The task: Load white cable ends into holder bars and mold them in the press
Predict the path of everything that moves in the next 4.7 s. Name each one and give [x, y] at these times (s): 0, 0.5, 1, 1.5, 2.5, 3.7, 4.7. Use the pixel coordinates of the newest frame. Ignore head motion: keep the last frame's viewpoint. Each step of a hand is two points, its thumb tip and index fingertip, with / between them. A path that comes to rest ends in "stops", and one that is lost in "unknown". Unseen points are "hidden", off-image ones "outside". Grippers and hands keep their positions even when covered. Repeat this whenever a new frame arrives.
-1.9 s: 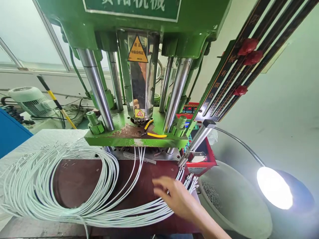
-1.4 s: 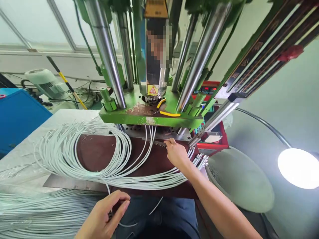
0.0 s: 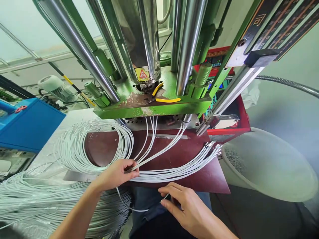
metal holder bar: [169, 137] [169, 137] [169, 137] [169, 137] [169, 137] [183, 156] [186, 153]
bunch of white cables: [172, 143] [193, 160] [190, 152] [207, 180] [197, 202] [189, 191] [191, 188]
left hand: [140, 175]/[136, 177] [134, 179]/[135, 186] [159, 182]/[156, 189] [207, 215]/[199, 215] [209, 188]/[210, 199] [199, 176]/[194, 192] [194, 174]/[193, 176]
right hand: [162, 203]/[157, 199] [160, 206]/[155, 201] [157, 231]/[152, 175] [191, 171]/[179, 179] [184, 176]/[176, 173] [187, 159]/[178, 151] [190, 157]/[181, 148]

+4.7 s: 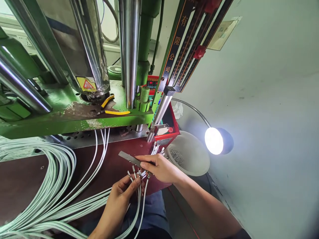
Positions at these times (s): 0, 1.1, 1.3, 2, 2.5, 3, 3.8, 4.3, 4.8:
left hand: [144, 180]/[143, 183] [145, 179]/[143, 193] [144, 177]/[143, 189] [139, 179]/[139, 180] [138, 177]/[135, 189] [137, 174]/[135, 185] [131, 171]/[130, 180] stops

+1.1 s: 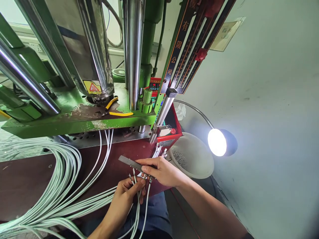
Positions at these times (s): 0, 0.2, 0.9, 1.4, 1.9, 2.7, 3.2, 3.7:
left hand: [147, 179]/[145, 193] [146, 177]/[145, 189] [141, 179]/[141, 180] [140, 177]/[138, 189] [139, 174]/[137, 185] [134, 171]/[132, 180] stops

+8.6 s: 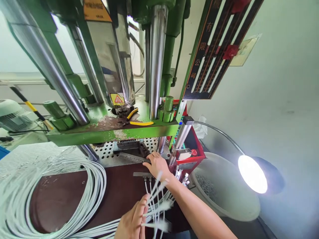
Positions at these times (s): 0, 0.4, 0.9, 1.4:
bunch of white cables: [151, 205] [178, 207] [130, 200] hidden
left hand: [148, 213]/[154, 202] [150, 209]/[169, 193] [140, 198]/[147, 186] unknown

